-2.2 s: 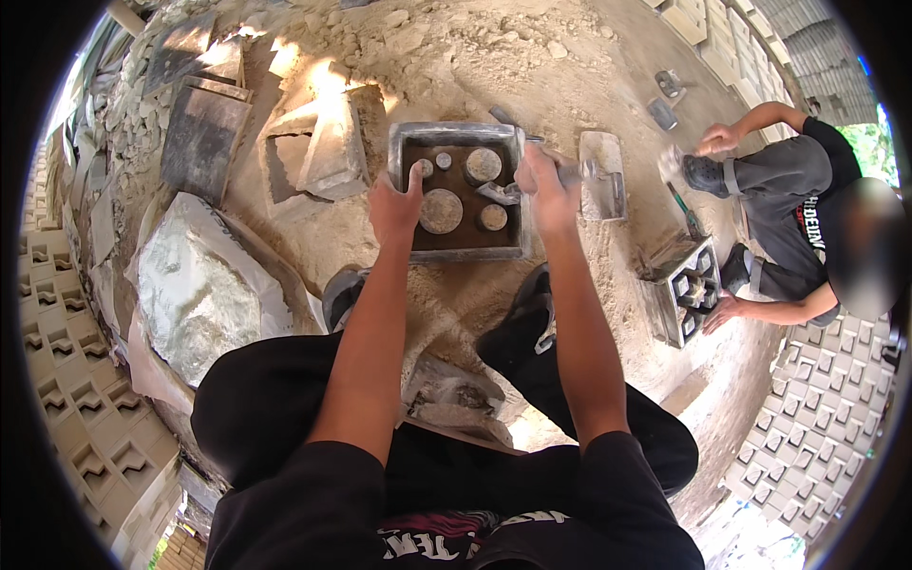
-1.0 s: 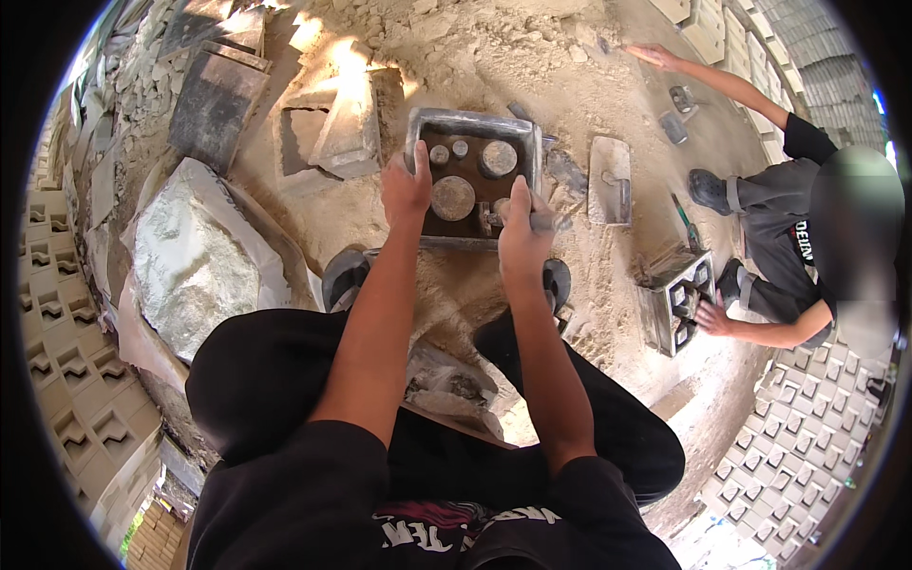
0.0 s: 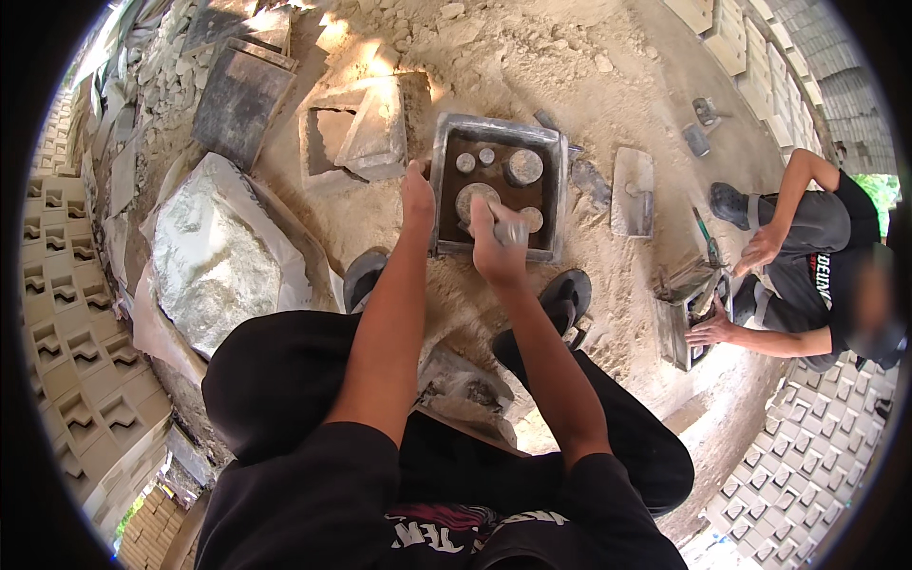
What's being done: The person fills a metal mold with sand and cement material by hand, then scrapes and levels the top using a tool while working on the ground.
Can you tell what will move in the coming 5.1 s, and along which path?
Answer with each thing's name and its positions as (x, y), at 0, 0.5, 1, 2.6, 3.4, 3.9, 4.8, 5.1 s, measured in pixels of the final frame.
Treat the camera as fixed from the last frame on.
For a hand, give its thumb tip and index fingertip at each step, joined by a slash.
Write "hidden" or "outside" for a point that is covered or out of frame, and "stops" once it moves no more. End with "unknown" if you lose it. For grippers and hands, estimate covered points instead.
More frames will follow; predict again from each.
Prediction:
small metal T-shaped tamper: (496, 229) (486, 201) (487, 215) (483, 112) (498, 106) (513, 114) (582, 124) (582, 148)
left hand: (413, 161)/(433, 161) (423, 166)/(448, 165) (424, 169)/(450, 167) (432, 168)/(452, 168) (429, 166)/(444, 167) (426, 163)/(438, 179) (471, 160)/(442, 174) (470, 161)/(441, 176)
right hand: (477, 199)/(483, 233) (494, 145)/(492, 195) (501, 174)/(487, 217) (467, 71)/(465, 113) (482, 77)/(479, 107) (499, 78)/(493, 101) (571, 102)/(569, 134) (586, 115)/(574, 139)

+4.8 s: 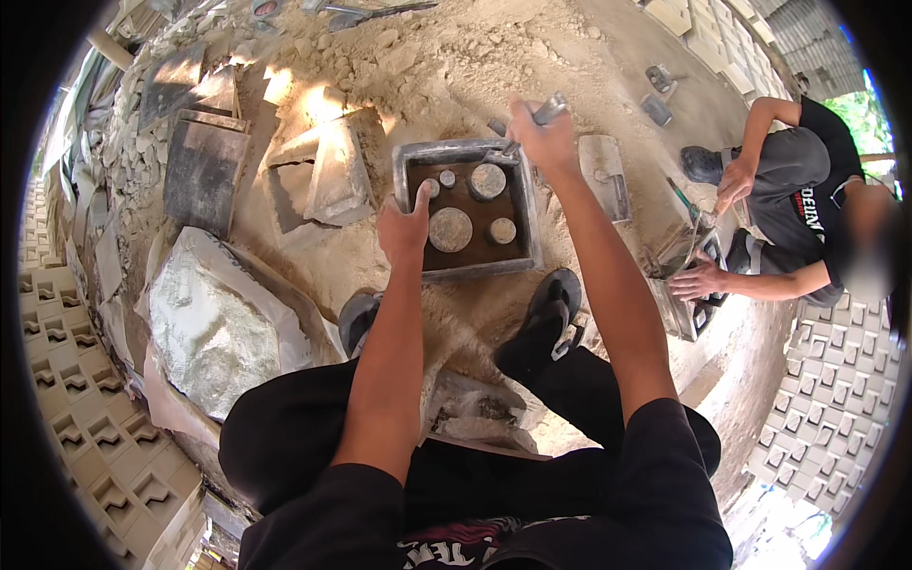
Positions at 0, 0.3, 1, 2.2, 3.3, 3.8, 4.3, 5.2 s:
small metal T-shaped tamper: (530, 125) (535, 150) (544, 202) (504, 158) (489, 170) (442, 136) (431, 128) (519, 120)
left hand: (429, 186)/(405, 204) (429, 186)/(405, 207) (432, 186)/(408, 205) (420, 189)/(402, 205) (439, 202)/(432, 170) (424, 186)/(406, 184) (427, 184)/(411, 187) (458, 206)/(455, 174)
right hand: (514, 106)/(519, 139) (532, 116)/(525, 143) (547, 160)/(546, 198) (499, 118)/(487, 152) (492, 122)/(477, 151) (417, 103)/(429, 138) (401, 106)/(426, 124) (495, 91)/(503, 109)

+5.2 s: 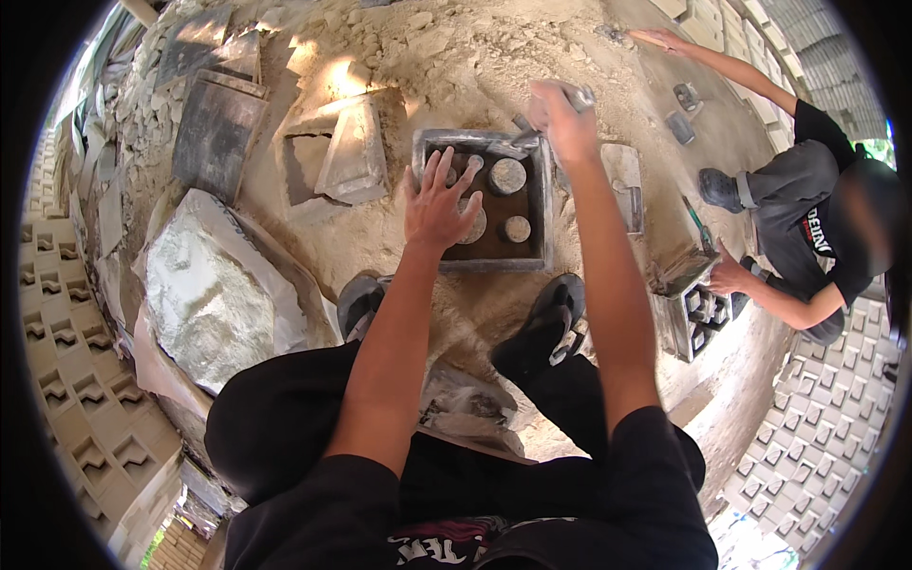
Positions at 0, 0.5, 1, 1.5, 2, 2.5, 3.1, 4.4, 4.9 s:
small metal T-shaped tamper: (550, 118) (577, 163) (572, 195) (550, 195) (536, 200) (527, 201) (530, 174) (501, 182) (521, 184)
left hand: (476, 197)/(476, 165) (470, 196)/(473, 167) (472, 197)/(475, 166) (474, 196)/(475, 165) (473, 198)/(477, 166) (470, 196)/(474, 170) (439, 172)/(428, 143) (443, 170)/(417, 156) (445, 169)/(421, 158)
right hand: (529, 86)/(535, 105) (603, 122)/(594, 147) (600, 153)/(580, 175) (553, 153)/(537, 178) (530, 167)/(523, 193) (518, 162)/(509, 188) (531, 132)/(520, 157) (487, 153)/(483, 173) (515, 145)/(501, 179)

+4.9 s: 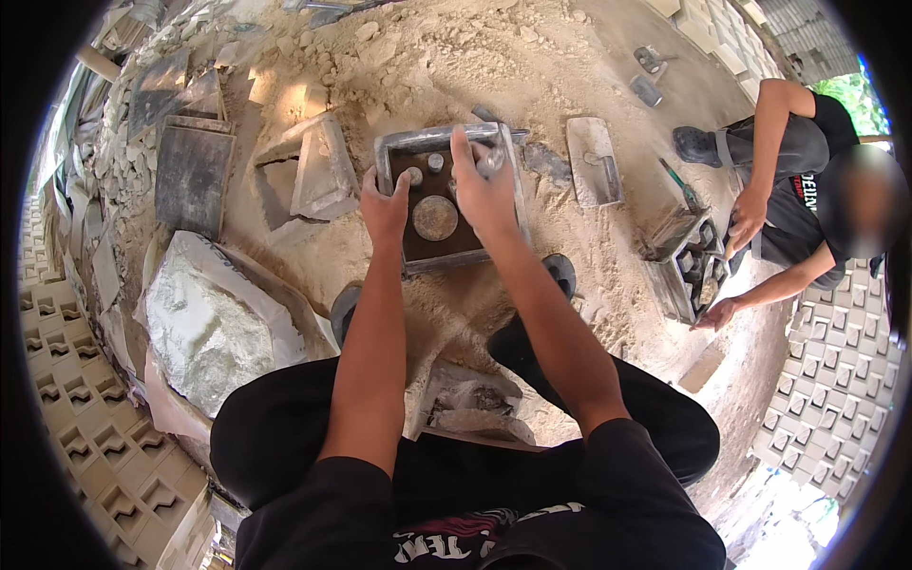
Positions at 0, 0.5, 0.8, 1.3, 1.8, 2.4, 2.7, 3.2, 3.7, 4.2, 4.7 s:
small metal T-shaped tamper: (476, 172) (495, 219) (500, 227) (490, 232) (448, 231) (414, 167) (416, 168) (440, 160) (413, 167) (428, 186) (411, 180)
left hand: (407, 172)/(383, 166) (386, 169)/(385, 173) (383, 170)/(387, 173) (371, 175)/(381, 178) (381, 177)/(389, 174) (380, 176)/(386, 172) (381, 177)/(388, 173) (379, 178)/(388, 178) (362, 180)/(387, 180) stops
right hand: (462, 135)/(455, 171) (493, 178)/(493, 212) (496, 196)/(500, 234) (472, 218)/(488, 246) (436, 200)/(441, 236) (397, 133)/(404, 160) (402, 135)/(406, 151) (432, 129)/(436, 134) (404, 147)/(411, 151) (407, 149)/(416, 183) (386, 150)/(390, 177)

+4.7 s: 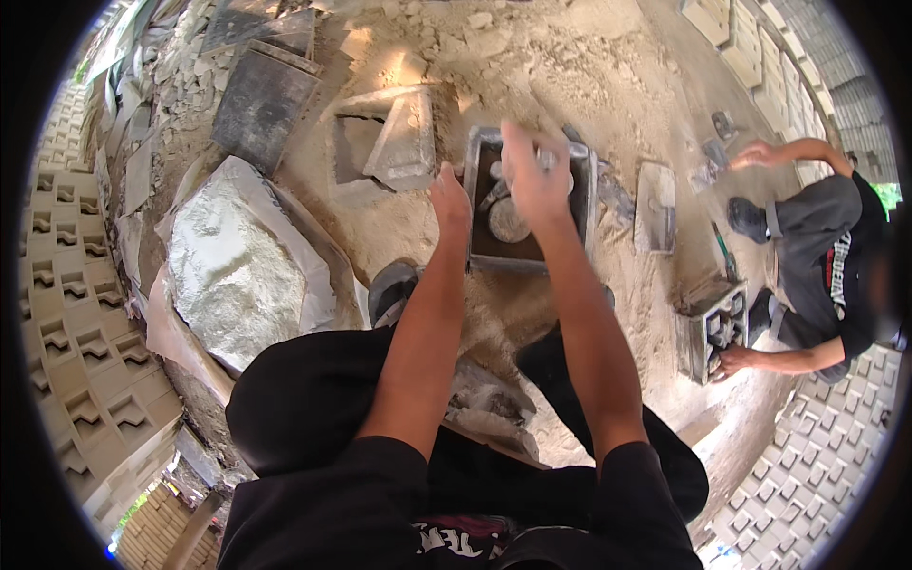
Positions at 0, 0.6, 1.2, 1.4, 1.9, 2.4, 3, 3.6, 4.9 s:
small metal T-shaped tamper: (519, 177) (528, 208) (534, 235) (534, 236) (560, 245) (583, 248) (602, 259) (596, 260) (628, 208)
left hand: (443, 166)/(465, 174) (446, 163)/(471, 172) (448, 163)/(471, 174) (436, 164)/(456, 176) (452, 160)/(463, 175) (499, 165)/(465, 172) (511, 180)/(465, 175) stops
right hand: (505, 141)/(498, 168) (492, 179)/(515, 208) (504, 227)/(524, 242) (527, 210)/(535, 238) (535, 239)/(564, 259) (586, 225)/(591, 252) (591, 242)/(609, 264) (592, 248)/(607, 272) (631, 166)/(622, 195)

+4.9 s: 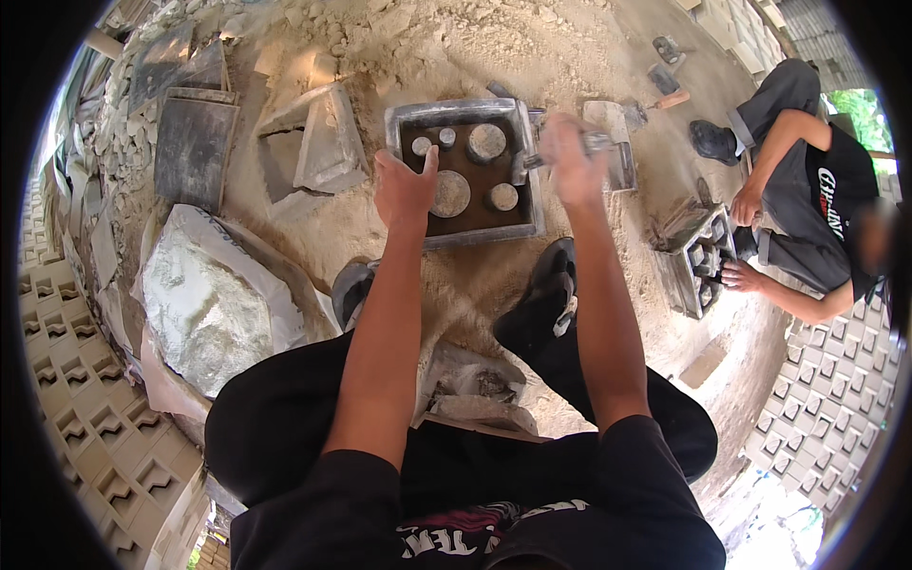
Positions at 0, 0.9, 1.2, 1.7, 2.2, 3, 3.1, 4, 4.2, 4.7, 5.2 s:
small metal T-shaped tamper: (556, 154) (544, 123) (544, 104) (556, 151) (538, 121) (528, 149) (530, 154) (522, 178) (535, 172) (505, 139) (521, 164)
left hand: (433, 155)/(392, 164) (434, 153)/(391, 166) (432, 154)/(389, 168) (397, 141)/(391, 166) (389, 146)/(391, 174) (465, 55)/(439, 41) (463, 66)/(439, 51) (450, 115)/(422, 97) (455, 106)/(427, 90) (453, 112)/(428, 90) (447, 137)/(424, 127)
right hand: (548, 109)/(546, 142) (526, 93)/(533, 118) (521, 82)/(529, 107) (546, 127)/(554, 154) (532, 87)/(536, 105) (522, 99)/(512, 126) (530, 97)/(517, 131) (537, 105)/(520, 146) (528, 112)/(519, 136) (516, 114)/(508, 132) (523, 105)/(511, 131)

